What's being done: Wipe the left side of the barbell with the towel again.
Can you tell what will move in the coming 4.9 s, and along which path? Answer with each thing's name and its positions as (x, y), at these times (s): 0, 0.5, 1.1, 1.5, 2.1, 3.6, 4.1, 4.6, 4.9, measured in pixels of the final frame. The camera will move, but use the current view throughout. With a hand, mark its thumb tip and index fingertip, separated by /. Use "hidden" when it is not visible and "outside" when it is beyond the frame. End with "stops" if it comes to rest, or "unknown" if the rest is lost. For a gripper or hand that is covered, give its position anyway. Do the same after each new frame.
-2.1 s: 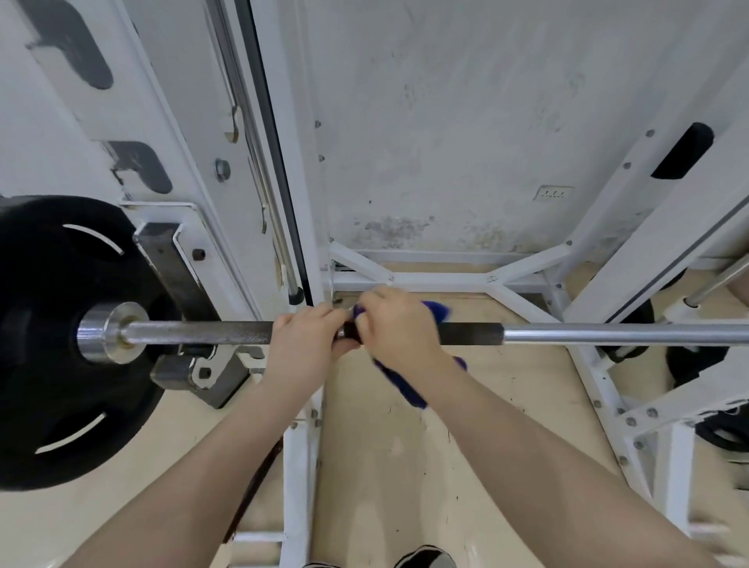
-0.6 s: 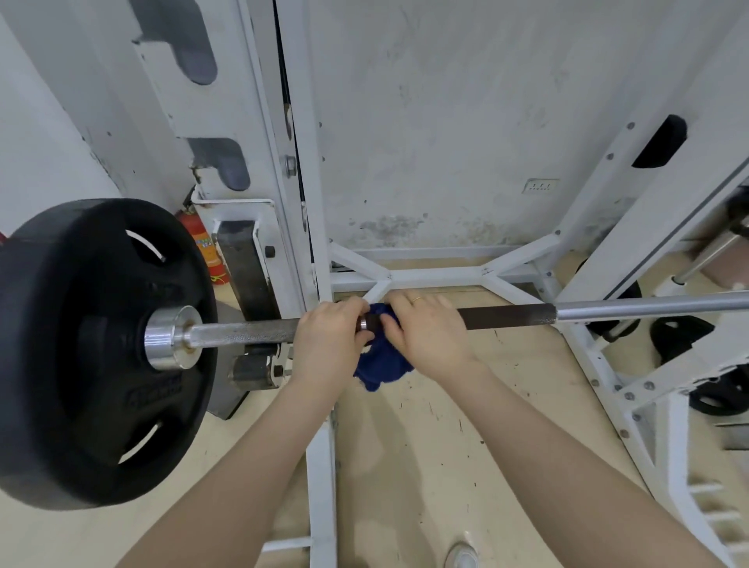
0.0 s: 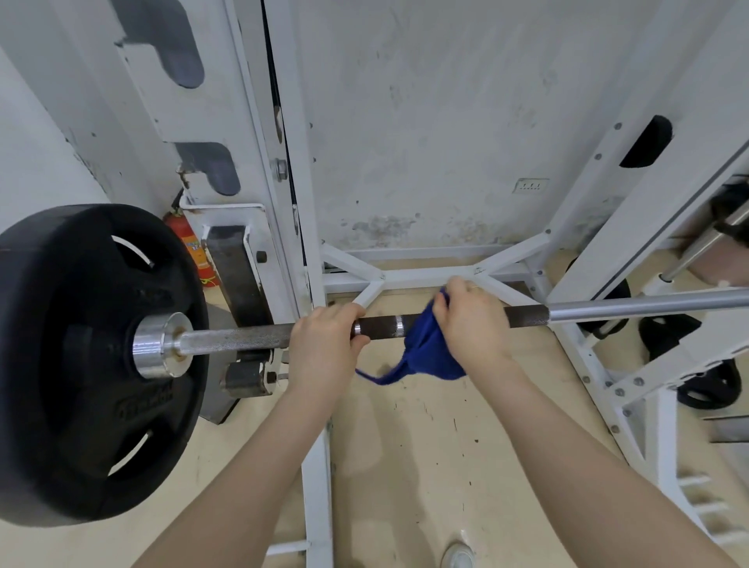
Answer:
blue towel: (429, 345) (455, 358) (471, 345) (433, 351) (424, 353) (490, 335) (447, 343) (432, 339) (421, 337)
left hand: (367, 329)/(363, 308) (378, 326)/(370, 304) (399, 334)/(383, 321) (400, 324)/(388, 310) (368, 327)/(357, 308) (418, 327)/(413, 307) (418, 327)/(403, 288) (376, 325)/(367, 299) (378, 326)/(368, 304)
right hand: (444, 286)/(454, 295) (449, 291)/(458, 301) (464, 290)/(474, 298) (421, 287)/(433, 302) (439, 286)/(443, 298) (463, 296)/(468, 303) (445, 294)/(448, 299) (448, 290)/(449, 292) (425, 285)/(428, 311)

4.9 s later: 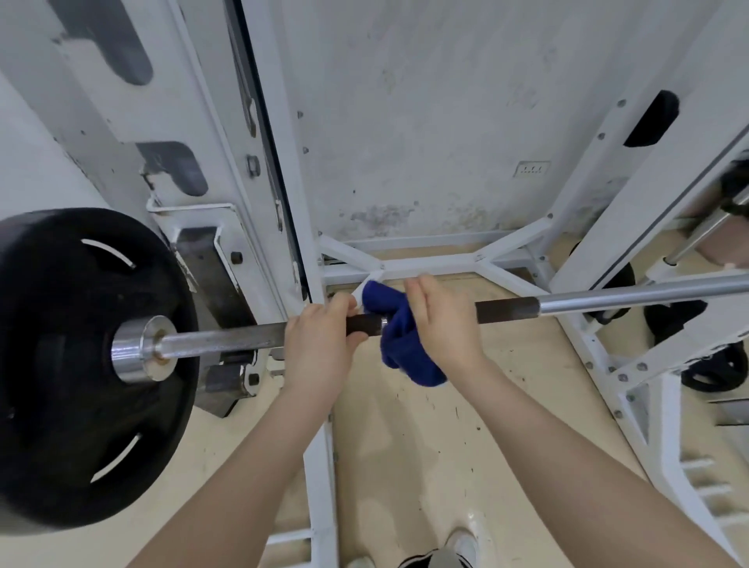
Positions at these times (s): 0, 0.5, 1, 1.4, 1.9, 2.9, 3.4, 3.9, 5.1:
blue towel: (405, 335) (426, 362) (452, 323) (447, 327) (485, 320) (448, 332) (422, 331) (410, 339) (666, 385)
left hand: (362, 324)/(352, 301) (364, 324)/(356, 301) (363, 330)/(359, 314) (364, 327)/(359, 308) (360, 339)/(358, 320) (400, 321)/(400, 299) (382, 320)/(383, 314) (381, 322)/(384, 303) (609, 369)/(605, 341)
right hand: (409, 281)/(412, 308) (460, 351)/(432, 348) (459, 312)/(449, 304) (450, 332)/(456, 329) (466, 320)/(480, 316) (452, 320)/(458, 319) (432, 318)/(432, 322) (399, 313)/(402, 321) (671, 365)/(662, 361)

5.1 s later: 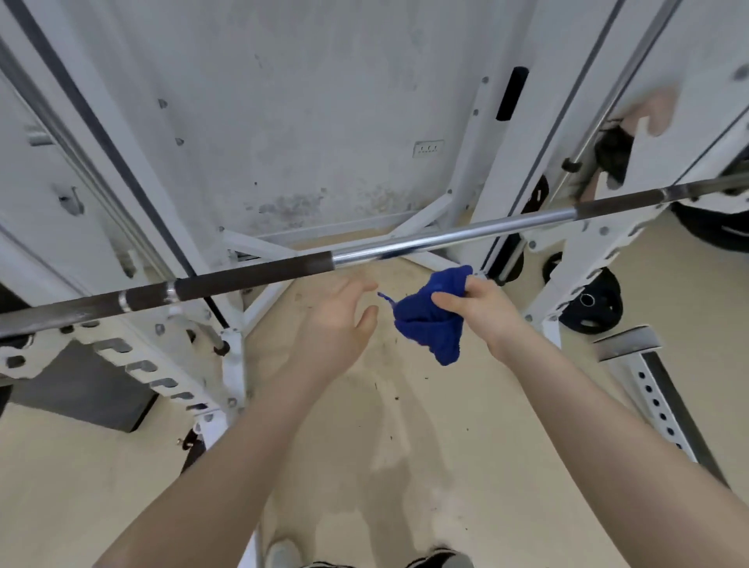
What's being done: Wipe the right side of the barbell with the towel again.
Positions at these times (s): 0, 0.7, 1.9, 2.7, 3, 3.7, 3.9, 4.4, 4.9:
blue towel: (435, 314) (607, 319) (607, 218) (630, 219) (640, 226) (640, 214) (613, 220) (594, 232) (588, 242)
left hand: (371, 305)/(374, 281) (593, 277)/(601, 273) (561, 217)/(551, 213) (605, 206)/(595, 198) (598, 207)/(587, 199) (593, 211)/(583, 205) (589, 207)/(581, 197) (561, 212)/(551, 200) (559, 213)/(552, 207)
right hand: (434, 295)/(435, 294) (641, 271)/(631, 282) (559, 215)/(565, 217) (637, 185)/(637, 188) (668, 182)/(662, 178) (596, 190)/(593, 196) (619, 180)/(623, 192) (609, 181)/(605, 185) (592, 187)/(583, 186)

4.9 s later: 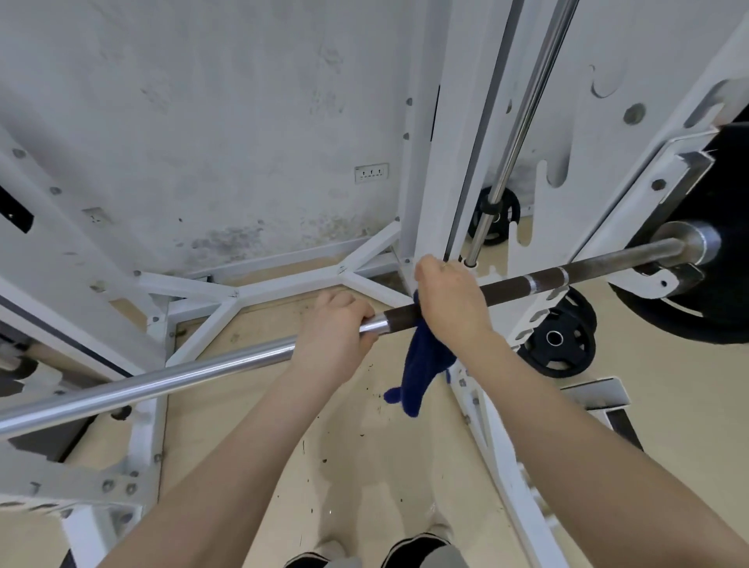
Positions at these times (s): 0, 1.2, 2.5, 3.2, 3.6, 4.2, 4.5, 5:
blue towel: (426, 357) (479, 330) (521, 296) (458, 310) (413, 337) (454, 337) (461, 330) (538, 308)
left hand: (375, 323)/(373, 311) (416, 307)/(411, 297) (413, 313)/(410, 303) (413, 310)/(413, 301) (382, 312)/(385, 302) (367, 321)/(368, 314) (393, 298)/(396, 277) (426, 310)/(419, 297)
right hand: (432, 279)/(424, 276) (500, 265)/(492, 260) (524, 299)/(528, 275) (469, 323)/(464, 291) (420, 343)/(412, 325) (470, 320)/(463, 315) (490, 316)/(480, 314) (567, 298)/(562, 295)

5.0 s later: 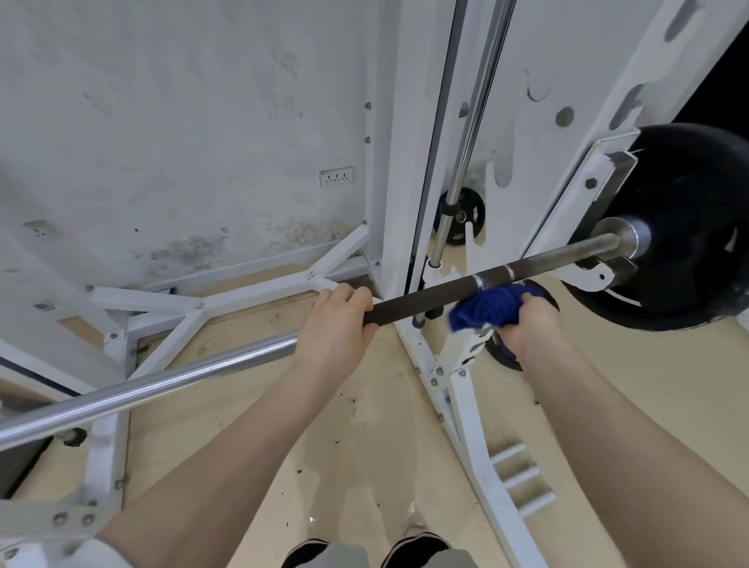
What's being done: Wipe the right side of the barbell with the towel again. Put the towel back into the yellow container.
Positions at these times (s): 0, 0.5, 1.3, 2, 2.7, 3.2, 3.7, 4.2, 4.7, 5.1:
blue towel: (489, 307) (460, 287) (383, 321) (348, 405) (348, 464) outside outside outside outside outside
left hand: (373, 314)/(367, 302) (370, 318)/(362, 308) (346, 322)/(362, 315) (285, 356)/(311, 338) (321, 428)/(329, 443) (347, 491)/(373, 493) outside outside outside outside
right hand: (514, 296)/(511, 293) (455, 303)/(465, 293) (389, 328)/(375, 308) (356, 382)/(346, 377) (366, 449)/(370, 435) (356, 545)/(333, 492) outside outside outside outside

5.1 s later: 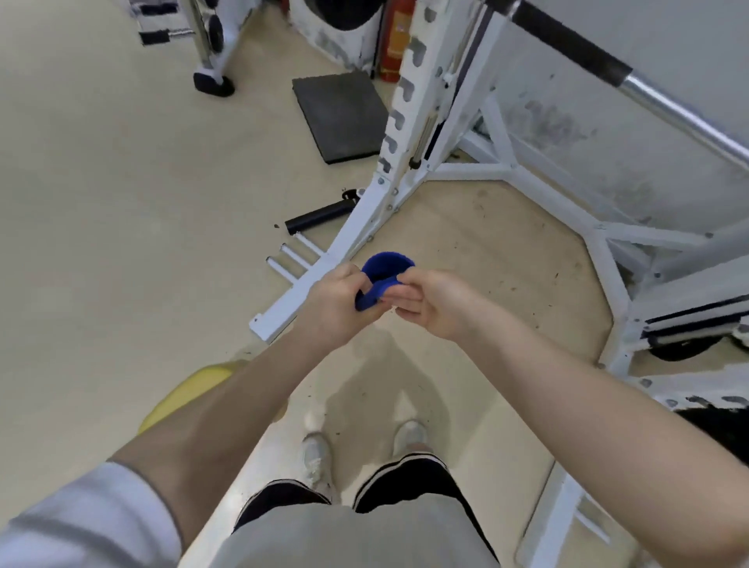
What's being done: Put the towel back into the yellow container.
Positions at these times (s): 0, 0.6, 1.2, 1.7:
blue towel: (384, 276) (234, 391) (165, 416) (190, 419)
left hand: (385, 306)/(360, 308) (232, 408)/(217, 420) (168, 452)/(178, 457) (169, 439)/(168, 425)
right hand: (399, 280)/(388, 279) (256, 361)/(241, 370) (207, 400)/(201, 401) (207, 399)/(210, 392)

